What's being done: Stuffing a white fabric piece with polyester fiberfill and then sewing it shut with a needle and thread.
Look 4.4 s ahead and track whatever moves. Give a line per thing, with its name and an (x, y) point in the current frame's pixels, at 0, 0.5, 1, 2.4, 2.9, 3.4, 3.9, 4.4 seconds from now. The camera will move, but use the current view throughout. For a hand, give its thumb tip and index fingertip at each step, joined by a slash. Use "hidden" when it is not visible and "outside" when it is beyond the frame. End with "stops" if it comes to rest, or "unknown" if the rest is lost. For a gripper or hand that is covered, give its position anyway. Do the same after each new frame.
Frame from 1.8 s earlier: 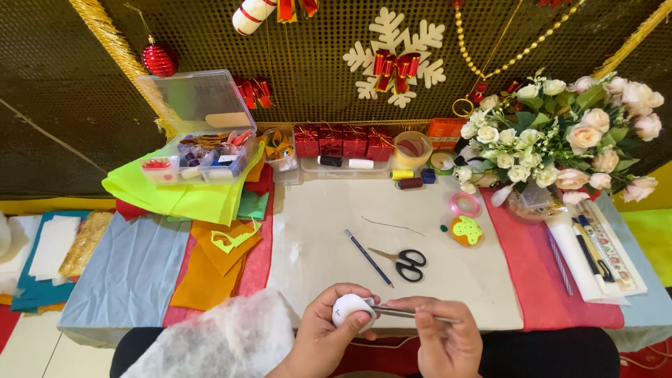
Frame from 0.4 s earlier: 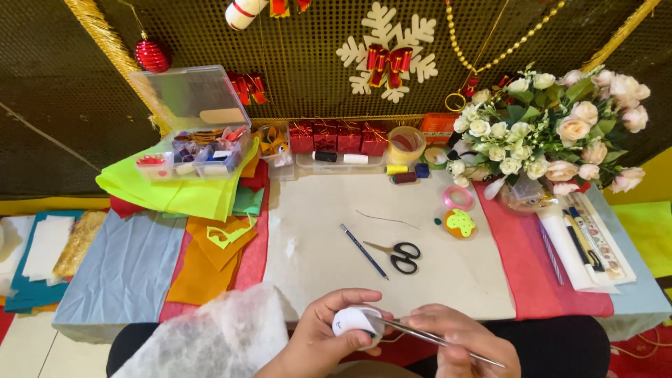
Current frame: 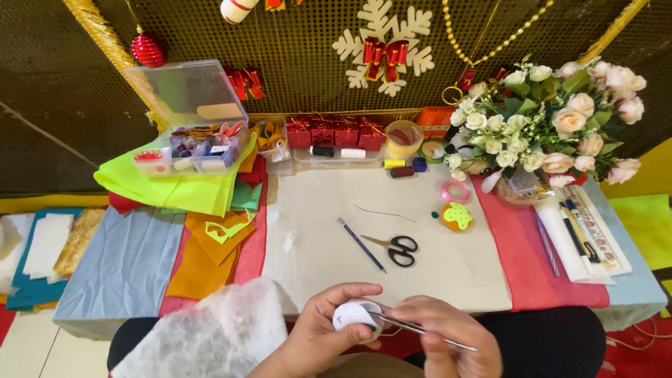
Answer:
white fabric piece with green buttons: (356, 319) (364, 324) (362, 336) (352, 283) (379, 297) (360, 256) (358, 256) (327, 250)
metal tweezers: (422, 331) (430, 326) (458, 370) (383, 239) stops
left hand: (372, 336)/(379, 290) (376, 338)/(381, 293) (369, 338)/(384, 292) (346, 266)/(351, 263) (358, 273)/(366, 266) (330, 250)/(339, 247) (338, 252)/(343, 244) (321, 246)/(304, 218)
right hand: (432, 336)/(428, 326) (442, 324)/(440, 313) (478, 374)/(472, 352) (368, 275)/(368, 270) (382, 273)/(382, 274) (377, 271)/(382, 239) (348, 300)/(347, 266) (367, 252)/(371, 232)

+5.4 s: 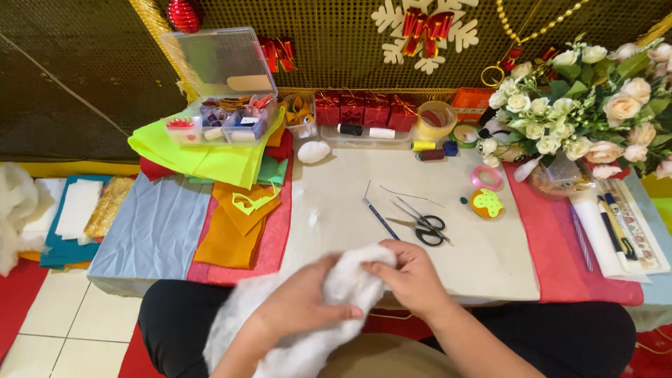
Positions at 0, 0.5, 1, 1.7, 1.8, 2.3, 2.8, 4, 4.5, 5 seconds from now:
white fabric piece with green buttons: (313, 152) (313, 152) (313, 152) (313, 152) (313, 152) (316, 148) (315, 157) (393, 254) (402, 270) (400, 265)
sheet of white fiberfill: (294, 320) (296, 335) (250, 338) (229, 304) stops
small tuft of white fiberfill: hidden hidden (584, 217) (419, 270) (411, 268) (439, 239) (433, 244) (445, 280) (419, 277) (421, 280)
left hand: (353, 312)/(347, 263) (345, 321)/(364, 307) (263, 361)/(279, 360) (414, 307)/(410, 260) (407, 279)/(405, 261) (325, 179)/(325, 154) (314, 170)/(305, 154) (392, 266)/(397, 236) (396, 278)/(406, 249) (392, 272)/(400, 245)
right hand: (370, 271)/(365, 261) (402, 258)/(375, 253) (580, 202)/(557, 205) (435, 257)/(445, 243) (415, 265)/(419, 253) (446, 242)/(442, 226) (446, 242)/(444, 233) (449, 301)/(472, 283) (427, 294)/(427, 284) (432, 299)/(424, 279)

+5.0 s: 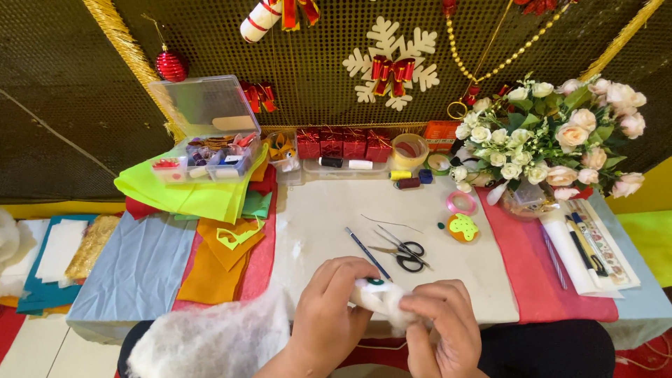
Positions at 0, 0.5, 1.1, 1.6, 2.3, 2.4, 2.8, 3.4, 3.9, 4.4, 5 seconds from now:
small tuft of white fiberfill: (399, 308) (398, 309) (404, 289) hidden hidden hidden hidden hidden hidden hidden hidden
left hand: (371, 301)/(375, 274) (365, 296)/(371, 274) (382, 313)/(379, 268) (389, 326)/(383, 285) (390, 324)/(385, 280) (394, 328)/(387, 284) (392, 326)/(390, 285) (395, 329)/(389, 285) (389, 324)/(389, 280) (389, 308)/(381, 279) (374, 301)/(370, 282)
right hand: (411, 326)/(401, 306) (400, 319)/(386, 294) (409, 310)/(402, 280) (394, 336)/(385, 302) (403, 345)/(397, 307) (396, 346)/(391, 307) (400, 348)/(395, 306) (404, 357)/(396, 308) (396, 335)/(393, 307) (398, 323)/(401, 292) (407, 294)/(408, 290)

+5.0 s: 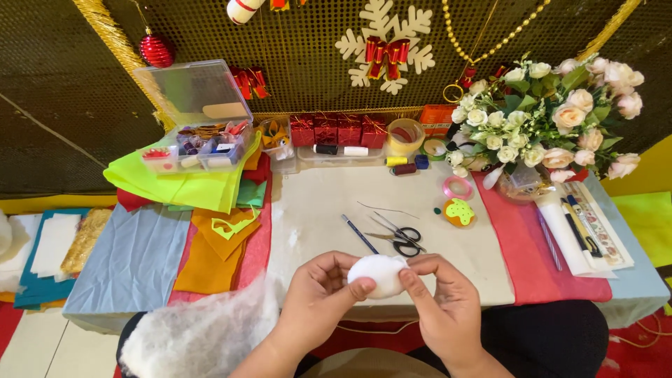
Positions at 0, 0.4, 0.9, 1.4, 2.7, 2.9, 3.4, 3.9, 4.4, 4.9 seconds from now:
white fabric piece with green buttons: (377, 276) (375, 274) (375, 290) (380, 302) (352, 283) (349, 291) (346, 305) (345, 312) (348, 318) (362, 336)
sewing needle with white thread: hidden hidden hidden hidden hidden hidden hidden hidden (500, 329) (522, 337)
left hand: (369, 288)/(365, 268) (376, 288)/(372, 264) (385, 306)/(383, 272) (393, 322)/(394, 283) (365, 284)/(362, 271) (361, 288)/(360, 276) (352, 297)/(358, 289) (347, 301)/(357, 294) (353, 301)/(361, 297) (374, 328)/(375, 316)
right hand: (403, 280)/(404, 276) (391, 290)/(395, 270) (393, 316)/(399, 286) (392, 339)/(396, 308) (391, 332)/(386, 276) (366, 346)/(353, 323) (359, 351)/(350, 337) (373, 370)/(352, 359) (523, 328)/(523, 337) (552, 339)/(590, 346)

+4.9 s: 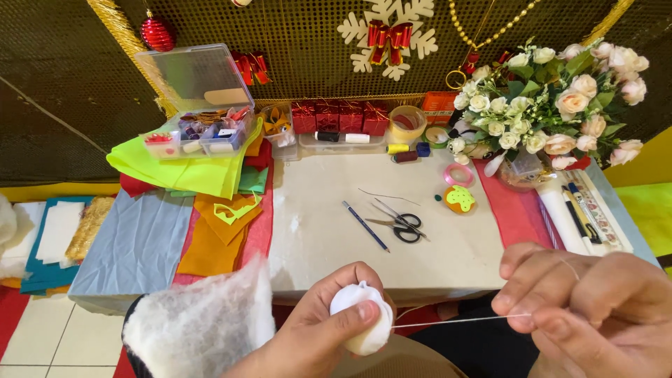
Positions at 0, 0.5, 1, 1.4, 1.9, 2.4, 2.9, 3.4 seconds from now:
white fabric piece with green buttons: (361, 318) (366, 328) (366, 332) (360, 339) (360, 335) (361, 345) stops
sewing needle with white thread: (520, 315) (541, 331) (555, 329) (545, 250) (546, 235) (411, 351) (406, 343) (404, 348)
left hand: (374, 310)/(374, 298) (382, 338)/(386, 316) (389, 345)/(389, 331) (383, 350)/(386, 339) (385, 352)/(385, 329) (385, 365)/(382, 345) stops
right hand: (549, 317)/(586, 322) (565, 329)/(613, 348) (626, 301)/(583, 306) (573, 230)/(564, 215) (555, 251)/(555, 180) (424, 349)/(425, 333) (419, 337)/(421, 329) (416, 345)/(418, 332)

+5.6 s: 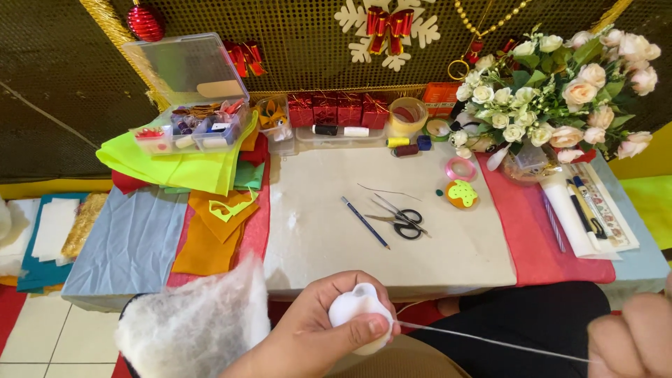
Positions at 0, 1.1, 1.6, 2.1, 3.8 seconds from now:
white fabric piece with green buttons: (360, 317) hidden hidden hidden (354, 370)
left hand: (383, 325)/(384, 316) (372, 377)/outside (372, 377)/outside outside outside
right hand: (669, 298)/(651, 257) (402, 351)/(398, 361) (387, 329)/(376, 338) (455, 373)/(432, 371) outside

